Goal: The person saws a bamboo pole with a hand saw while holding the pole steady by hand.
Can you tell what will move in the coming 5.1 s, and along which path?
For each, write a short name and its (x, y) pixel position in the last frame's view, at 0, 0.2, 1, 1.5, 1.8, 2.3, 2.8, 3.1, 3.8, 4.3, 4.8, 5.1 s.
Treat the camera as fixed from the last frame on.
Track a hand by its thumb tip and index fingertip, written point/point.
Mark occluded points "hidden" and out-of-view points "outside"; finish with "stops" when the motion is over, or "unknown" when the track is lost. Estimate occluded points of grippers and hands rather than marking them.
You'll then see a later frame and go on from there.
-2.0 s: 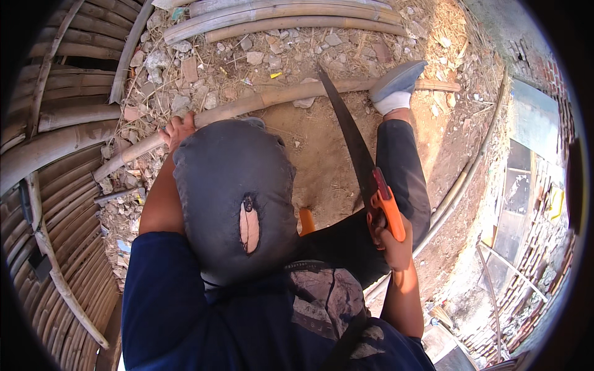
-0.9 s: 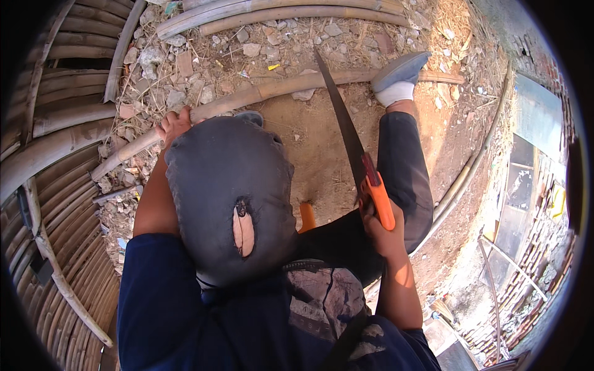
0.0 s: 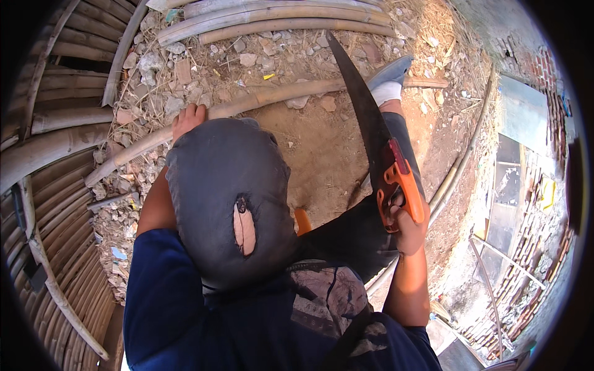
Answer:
hand saw with orange handle: (373, 134) (379, 153) (356, 156) (361, 165) (361, 166) (353, 154) (349, 154) (344, 143) (339, 125) (342, 123) (340, 124) (335, 121)
left hand: (208, 122)/(201, 109) (208, 118)/(204, 110) (202, 123)/(195, 115) (218, 127)/(198, 118) stops
right hand: (397, 210)/(397, 206) (398, 230)/(399, 225) (381, 234)/(382, 229) (387, 245)/(389, 238) (391, 245)/(391, 237) (378, 228)/(379, 221) (371, 228)/(371, 221) (368, 216)/(367, 211) (366, 194)/(369, 191) (372, 194)/(374, 189) (365, 192)/(367, 188) (359, 189)/(361, 188)

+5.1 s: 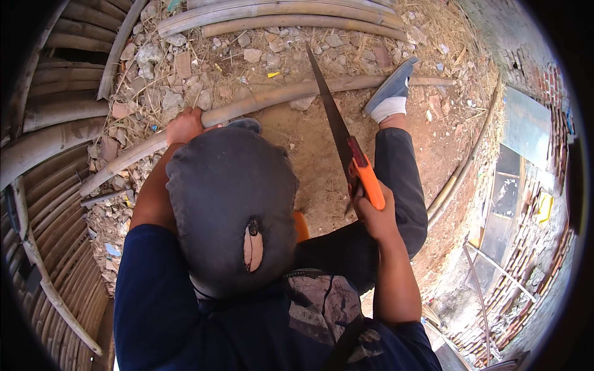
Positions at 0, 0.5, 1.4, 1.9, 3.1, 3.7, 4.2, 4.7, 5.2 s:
hand saw with orange handle: (340, 130) (341, 125) (345, 131) (340, 130) (366, 158) (346, 156) (353, 166) (347, 164) (334, 141)
left hand: (218, 128)/(198, 116) (218, 127)/(198, 115) (220, 129)/(198, 117) (220, 130)/(198, 118) (207, 130)/(201, 115) (203, 133)/(194, 120) (210, 133)/(195, 121) (200, 133)/(194, 122) (201, 132)/(194, 124)
right hand: (360, 202)/(362, 201) (366, 196)/(366, 194) (369, 202)/(371, 199) (359, 204)/(361, 202) (381, 240)/(383, 235) (366, 234)/(369, 231) (377, 246)/(379, 241) (367, 238)/(370, 235) (354, 217)/(356, 214)

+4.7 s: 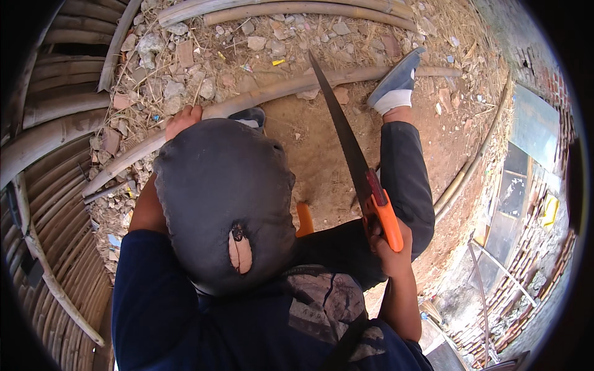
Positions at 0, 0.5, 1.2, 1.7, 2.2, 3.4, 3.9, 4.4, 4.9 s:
hand saw with orange handle: (355, 156) (342, 131) (345, 151) (353, 148) (344, 139) (336, 124) (346, 132) (343, 122) (350, 143)
right hand: (373, 234)/(376, 231) (360, 211)/(363, 208) (356, 227)/(355, 222) (368, 218)/(368, 214) (357, 211)/(357, 207) (355, 200)/(355, 195) (364, 206)/(366, 203) (366, 197)/(368, 194) (371, 223)/(373, 221)

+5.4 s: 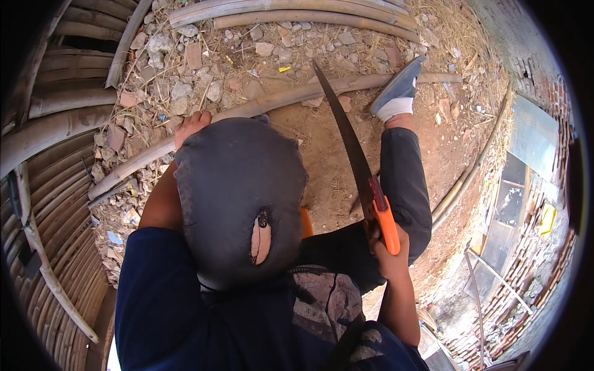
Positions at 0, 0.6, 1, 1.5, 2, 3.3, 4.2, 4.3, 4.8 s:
hand saw with orange handle: (358, 162) (351, 154) (359, 156) (358, 163) (354, 148) (374, 151) (367, 168) (382, 161) (372, 166)
right hand: (372, 235)/(372, 231) (365, 223)/(365, 219) (376, 232)/(378, 226) (374, 237)/(373, 229) (371, 219)/(371, 217) (384, 235)/(386, 229) (382, 250)/(386, 244) (389, 251)/(393, 244) (382, 256)/(387, 249)

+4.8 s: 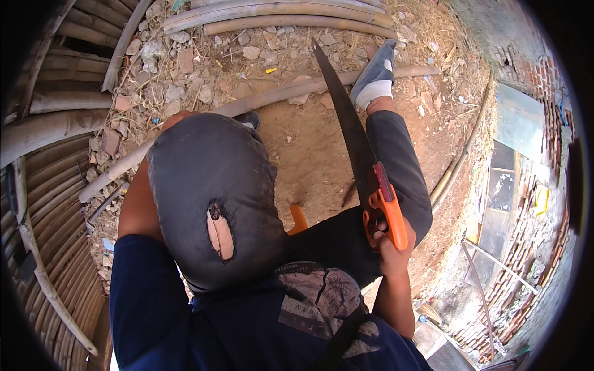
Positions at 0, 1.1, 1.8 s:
hand saw with orange handle: (358, 148) (339, 141) (342, 142)
right hand: (378, 234)/(382, 227) (366, 219)/(366, 212) (368, 213)/(369, 207)

